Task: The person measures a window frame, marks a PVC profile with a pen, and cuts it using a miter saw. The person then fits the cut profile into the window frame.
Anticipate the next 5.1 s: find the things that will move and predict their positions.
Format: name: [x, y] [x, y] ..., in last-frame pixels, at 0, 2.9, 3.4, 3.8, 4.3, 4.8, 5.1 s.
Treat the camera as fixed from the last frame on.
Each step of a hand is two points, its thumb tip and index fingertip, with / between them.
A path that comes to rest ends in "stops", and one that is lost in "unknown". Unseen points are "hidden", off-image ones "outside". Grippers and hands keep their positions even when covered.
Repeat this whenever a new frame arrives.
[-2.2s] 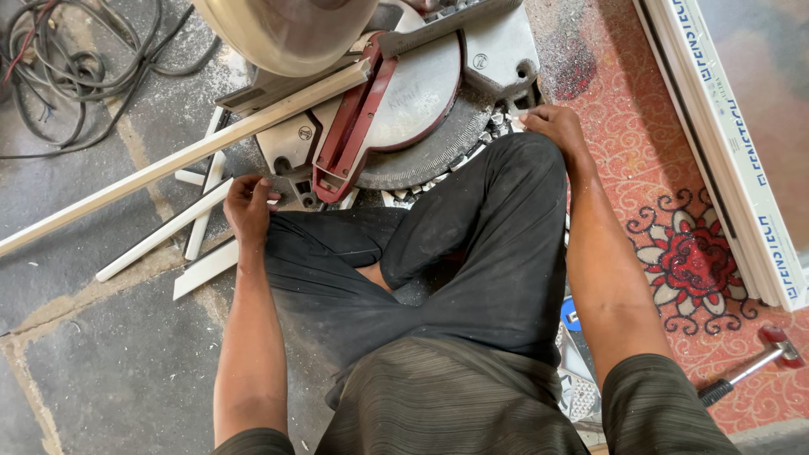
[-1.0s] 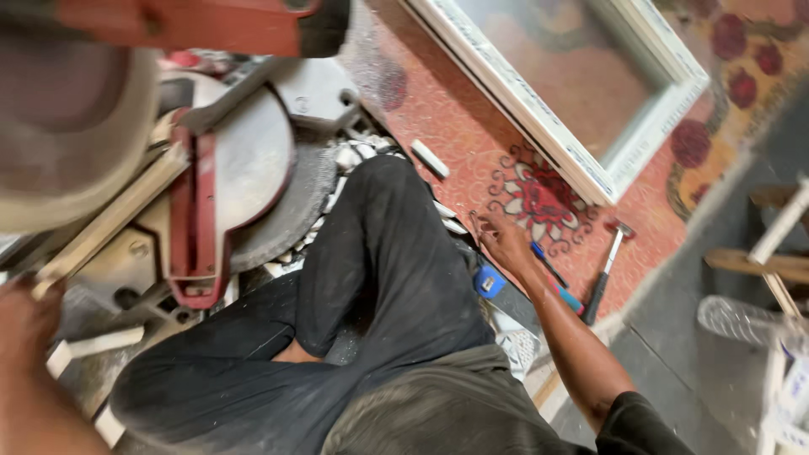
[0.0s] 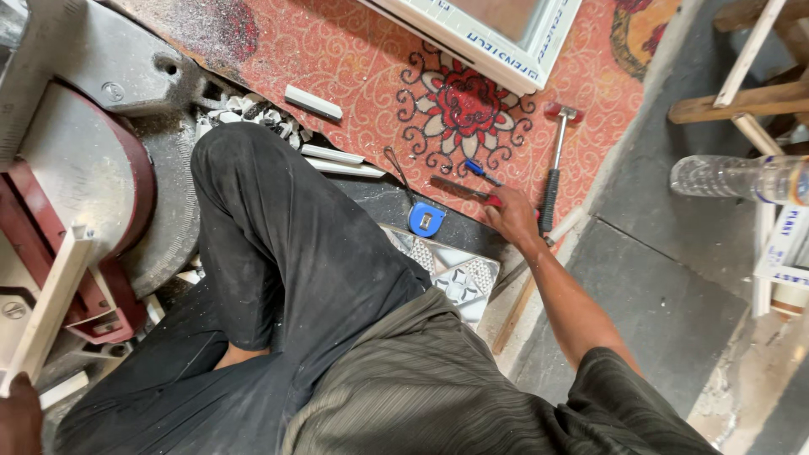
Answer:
blue and white tape measure: [426, 220] hidden hidden hidden [482, 238] [519, 148] [518, 134]
file with red and teal handle: [480, 197] hidden hidden hidden [517, 208] stops

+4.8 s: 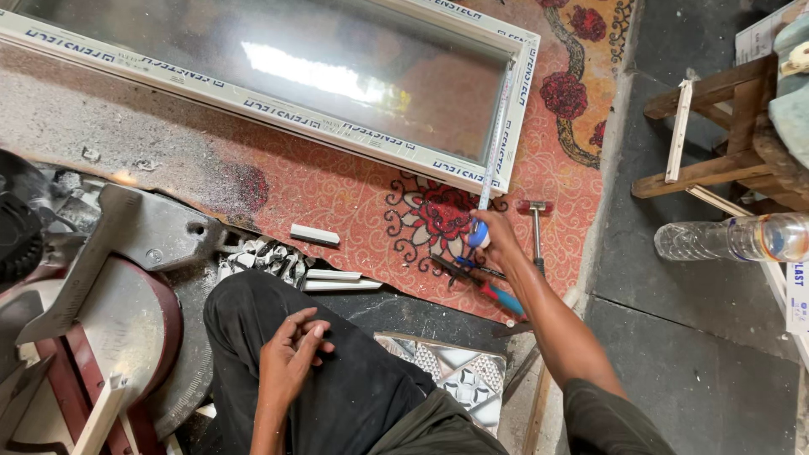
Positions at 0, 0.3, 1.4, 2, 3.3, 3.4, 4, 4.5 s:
blue and white tape measure: [479, 234] [479, 222] [399, 358] [470, 274] [473, 249] [475, 253] stops
left hand: [315, 326]/[313, 310] [314, 332]/[312, 315] [378, 253]/[378, 262] [277, 321]/[282, 308] [274, 322]/[277, 312] [274, 324]/[276, 315] [260, 337]/[264, 331] [233, 348]/[236, 343]
right hand: [474, 212]/[476, 220] [478, 200]/[477, 209] [390, 351]/[384, 339] [467, 251]/[468, 257] [473, 224]/[473, 233] [473, 226]/[472, 232] [474, 232]/[473, 241] [477, 229]/[477, 240]

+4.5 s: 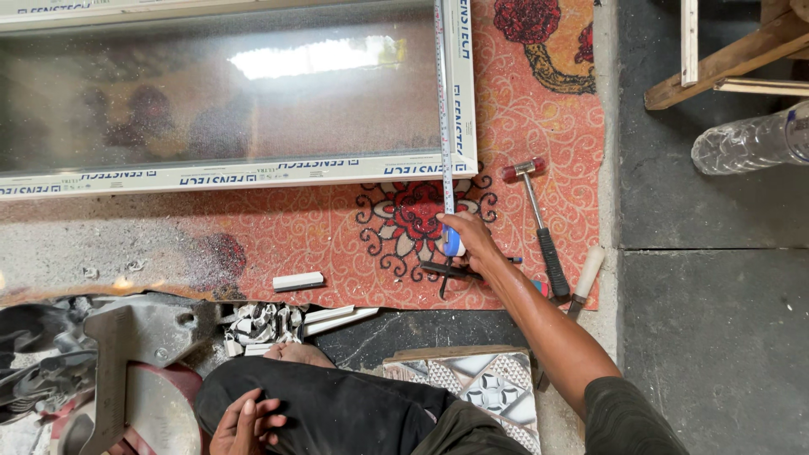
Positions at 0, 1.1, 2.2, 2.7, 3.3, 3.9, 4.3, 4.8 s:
left hand: [249, 403]/[256, 393] [238, 402]/[245, 393] [240, 391]/[245, 384] [239, 387]/[245, 381] [241, 384]/[247, 377] unknown

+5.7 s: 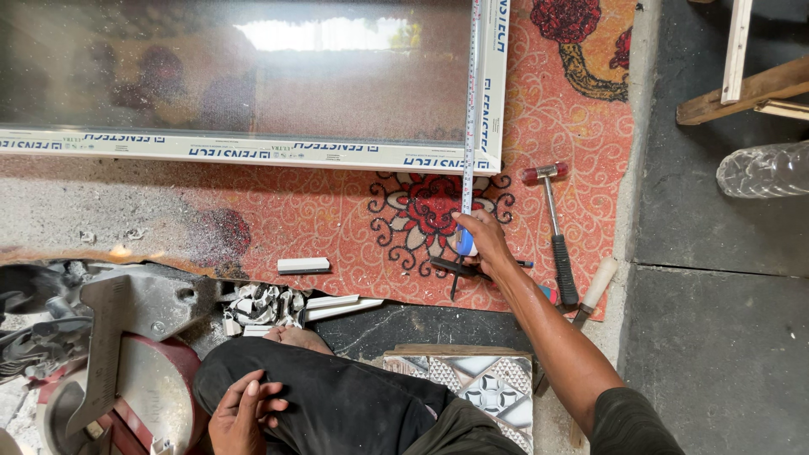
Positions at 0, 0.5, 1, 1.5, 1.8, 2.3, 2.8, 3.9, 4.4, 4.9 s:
blue and white tape measure: [465, 240] [465, 240] [466, 241] [466, 241] [466, 241] [467, 241] [468, 242] hidden [435, 316] [365, 422]
left hand: [253, 380]/[259, 375] [256, 379]/[262, 373] [257, 379]/[263, 373] [256, 381]/[262, 375] [256, 380]/[261, 374] [258, 381]/[263, 375] [260, 381]/[265, 375] [263, 380]/[270, 369] [271, 364]/[266, 336] [313, 442]/[328, 416]
right hand: [457, 215]/[462, 220] [457, 213]/[462, 221] [458, 215]/[463, 222] [458, 214]/[463, 222] [458, 215]/[462, 221] [459, 215]/[462, 221] [459, 215]/[464, 222] [454, 219]/[459, 224] [433, 336]/[421, 305] [384, 433]/[354, 386]

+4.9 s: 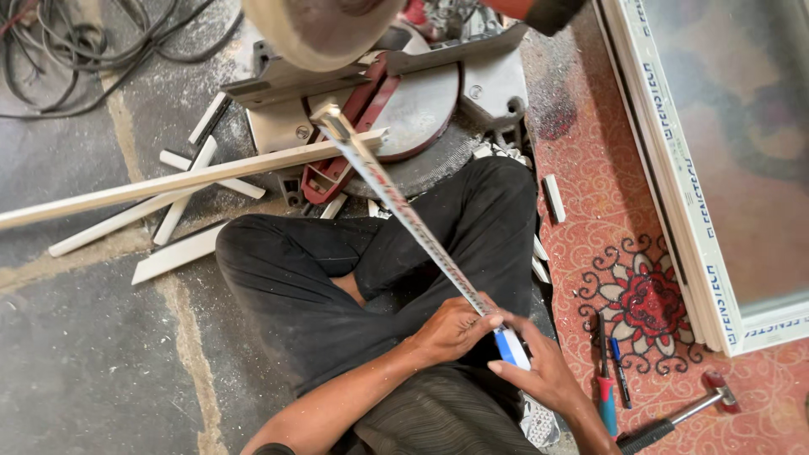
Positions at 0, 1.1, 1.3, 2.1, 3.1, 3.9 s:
long white PVC profile: [190, 179] [175, 217] [154, 237] [211, 220] [253, 215] [266, 220]
blue and white tape measure: [511, 349] [347, 366] [345, 363] [222, 327] [230, 234] [243, 237]
left hand: [500, 315]/[508, 315] [333, 321]/[353, 335] [332, 317]/[352, 333] [263, 283]/[246, 311] [257, 210]/[256, 221] [262, 211]/[263, 217]
right hand: [493, 364]/[504, 317] [389, 165]/[391, 159] [394, 157]/[390, 155] [411, 169]/[400, 132] [411, 153]/[413, 155] [405, 153]/[409, 141]

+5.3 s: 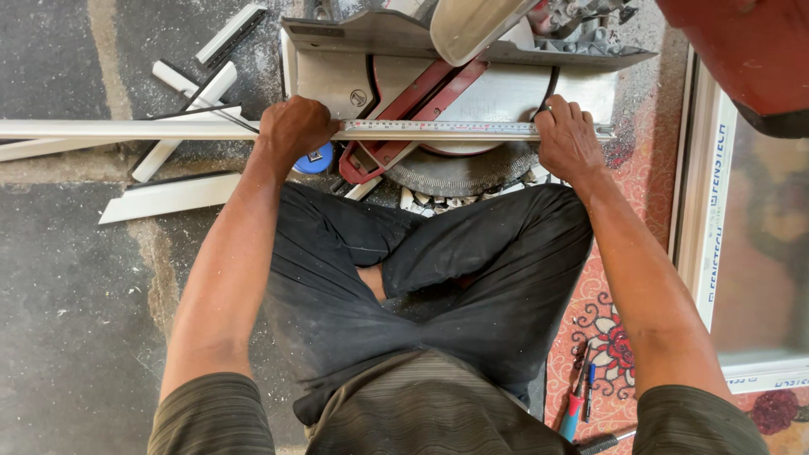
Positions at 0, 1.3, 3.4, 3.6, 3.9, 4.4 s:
long white PVC profile: [303, 129] [299, 127] hidden [371, 129] [326, 123] [282, 131]
blue and white tape measure: [312, 157] [303, 167] hidden [292, 171] [286, 166] [284, 176]
pen with blue cap: [589, 391] [589, 391] [619, 355] [635, 368] [704, 333] [453, 137]
right hand: [548, 131]/[541, 128] [548, 137]/[531, 110] [607, 362]/[606, 364] [630, 362]/[627, 357] [690, 312]/[690, 295] [444, 121]/[435, 117]

